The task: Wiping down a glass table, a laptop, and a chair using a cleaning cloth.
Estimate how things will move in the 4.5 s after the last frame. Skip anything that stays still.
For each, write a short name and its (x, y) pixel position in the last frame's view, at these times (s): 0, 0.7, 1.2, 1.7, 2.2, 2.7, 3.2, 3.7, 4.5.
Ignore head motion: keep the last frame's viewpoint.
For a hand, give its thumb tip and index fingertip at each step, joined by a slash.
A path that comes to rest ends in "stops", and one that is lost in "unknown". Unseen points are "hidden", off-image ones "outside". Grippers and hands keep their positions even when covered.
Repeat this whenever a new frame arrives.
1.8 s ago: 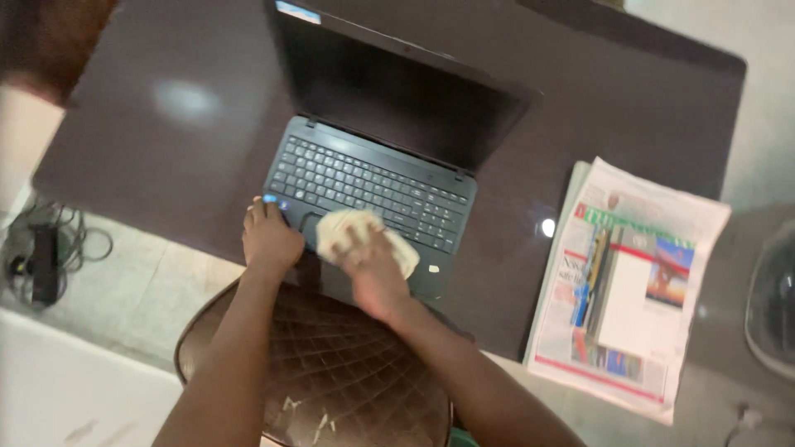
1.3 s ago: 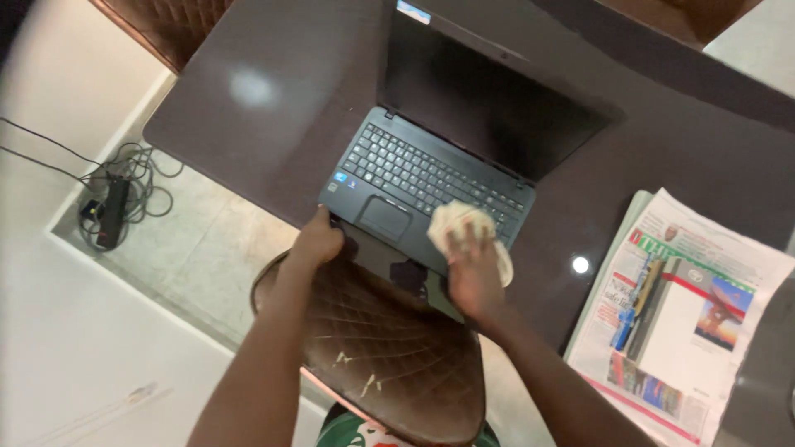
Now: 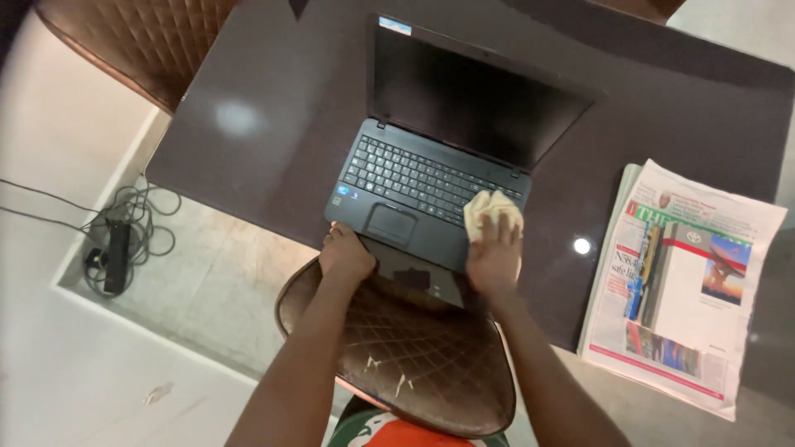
cream cleaning cloth: (492, 216) (515, 185) (540, 112) (381, 212) (371, 192) (394, 139) (359, 169) (349, 138) (399, 135)
black Toshiba laptop: (445, 158) (445, 158) (453, 178) (423, 202) stops
left hand: (367, 256)/(333, 223) (411, 137)/(404, 110) (410, 70)/(394, 72) (342, 189)/(346, 181) (346, 181)/(341, 172) (344, 168)/(345, 176) (325, 150)/(345, 176) (328, 152)/(340, 169) (353, 167)/(331, 169)
right hand: (471, 244)/(479, 219) (528, 194)/(527, 173) (557, 128)/(566, 105) (385, 234)/(394, 200) (387, 211)/(388, 180) (398, 150)/(406, 127) (361, 186)/(363, 165) (359, 159)/(357, 129) (406, 144)/(413, 137)

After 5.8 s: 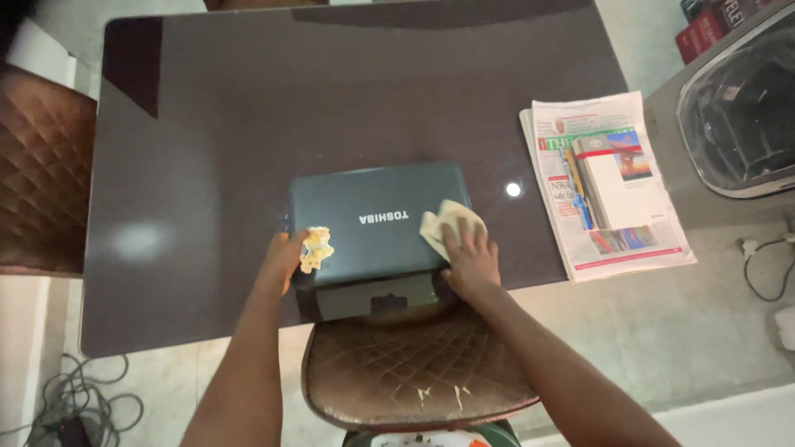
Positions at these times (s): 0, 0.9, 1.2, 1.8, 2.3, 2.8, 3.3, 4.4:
cream cleaning cloth: (451, 227) (439, 141) (440, 62) (438, 184) (398, 183) (390, 185) (448, 210) (505, 169)
black Toshiba laptop: (383, 223) (388, 214) (385, 178) (371, 175) stops
left hand: (307, 231)/(288, 237) (288, 243)/(314, 258) (302, 242)/(314, 257) (330, 233)/(306, 228) (326, 232)/(296, 216) (315, 231)/(284, 221) (331, 236)/(297, 222) (482, 242)/(475, 217)
right hand: (444, 279)/(452, 225) (458, 157)/(445, 134) (442, 85)/(444, 54) (414, 210)/(423, 187) (388, 203)/(391, 177) (374, 199)/(385, 175) (450, 244)/(439, 219) (504, 205)/(494, 180)

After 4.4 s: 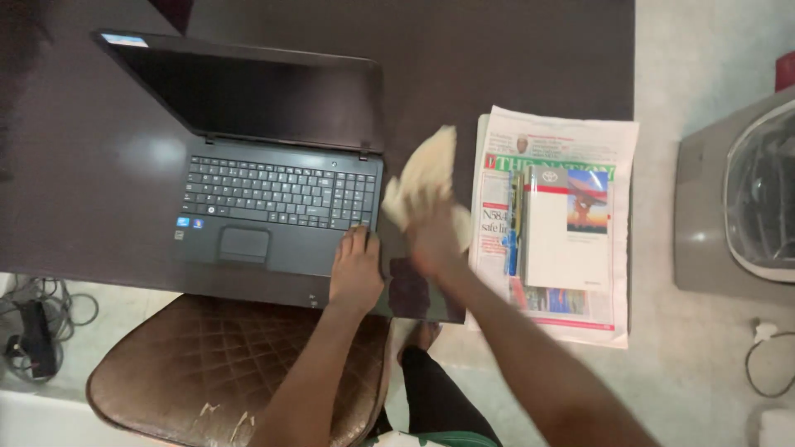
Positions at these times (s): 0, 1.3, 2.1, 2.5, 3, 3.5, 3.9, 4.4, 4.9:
cream cleaning cloth: (426, 184) outside (596, 254) (525, 264) (428, 160) (423, 248) (420, 190) (424, 194) (413, 211)
left hand: (370, 264)/(370, 232) (404, 245)/(404, 216) (454, 244)/(441, 230) (429, 253)/(419, 243) (390, 271)/(384, 265) (380, 286)/(371, 261) (385, 285)/(380, 261) (364, 271)/(350, 233) (369, 270)/(353, 231)
right hand: (414, 226)/(410, 194) outside unknown

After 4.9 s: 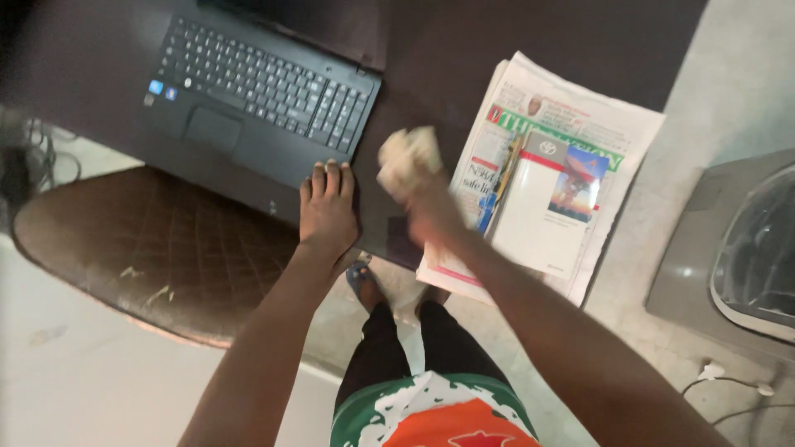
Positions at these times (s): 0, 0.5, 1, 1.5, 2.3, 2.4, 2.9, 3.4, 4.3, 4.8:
cream cleaning cloth: (411, 164) (389, 191) (500, 179) outside outside outside outside outside outside outside
left hand: (348, 210)/(342, 164) (346, 215)/(338, 168) (329, 158)/(323, 125) outside unknown
right hand: (420, 202)/(397, 170) (398, 233)/(380, 206) (515, 177)/(509, 159) outside outside outside unknown

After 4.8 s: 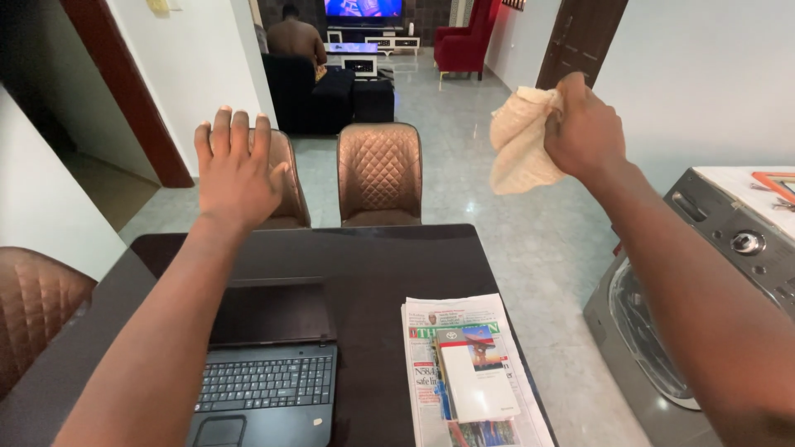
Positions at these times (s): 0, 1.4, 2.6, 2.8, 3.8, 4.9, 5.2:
cream cleaning cloth: (523, 140) (372, 360) (352, 316) (339, 441) outside (341, 370) (326, 441)
left hand: (283, 167)/(260, 117) (323, 373)/(302, 344) (307, 443)/(268, 428) outside/(263, 433) outside outside outside
right hand: (552, 115)/(561, 94) (373, 330)/(370, 323) (345, 339)/(342, 321) (347, 437)/(337, 422) outside (334, 393)/(332, 371) outside/(324, 428)

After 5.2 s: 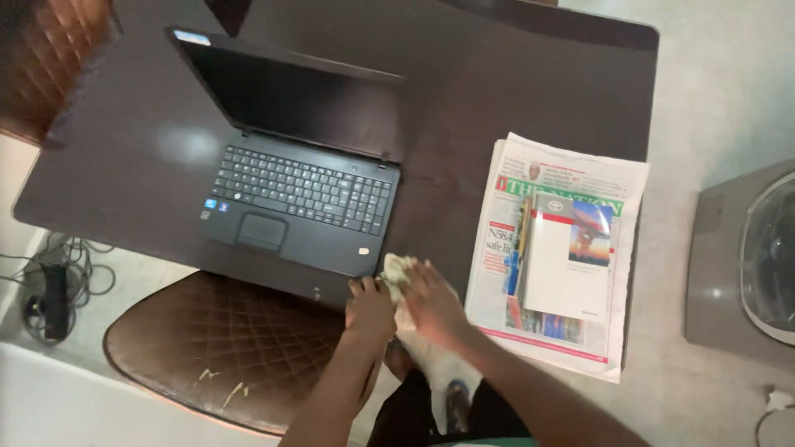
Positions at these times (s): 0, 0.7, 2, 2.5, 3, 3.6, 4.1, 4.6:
cream cleaning cloth: (405, 288) (560, 213) (655, 222) (586, 267) (608, 245) (679, 285) (670, 266) (592, 291)
white Toyota booklet with red stripe: (569, 257) (569, 257) (615, 248) (574, 235) (587, 239) (593, 272) (562, 253) (546, 244)
left hand: (391, 319)/(377, 285) (470, 302)/(456, 286) (624, 253)/(606, 241) (570, 242)/(569, 241) (568, 258)/(572, 244) (588, 287)/(583, 271) (563, 273)/(552, 261) (542, 295)/(526, 274)
right hand: (411, 298)/(404, 275) (556, 227)/(545, 208) (639, 244)/(638, 211) (602, 278)/(601, 249) (607, 263)/(613, 229) (694, 252)/(662, 237) (682, 238)/(660, 229) (605, 306)/(591, 288)

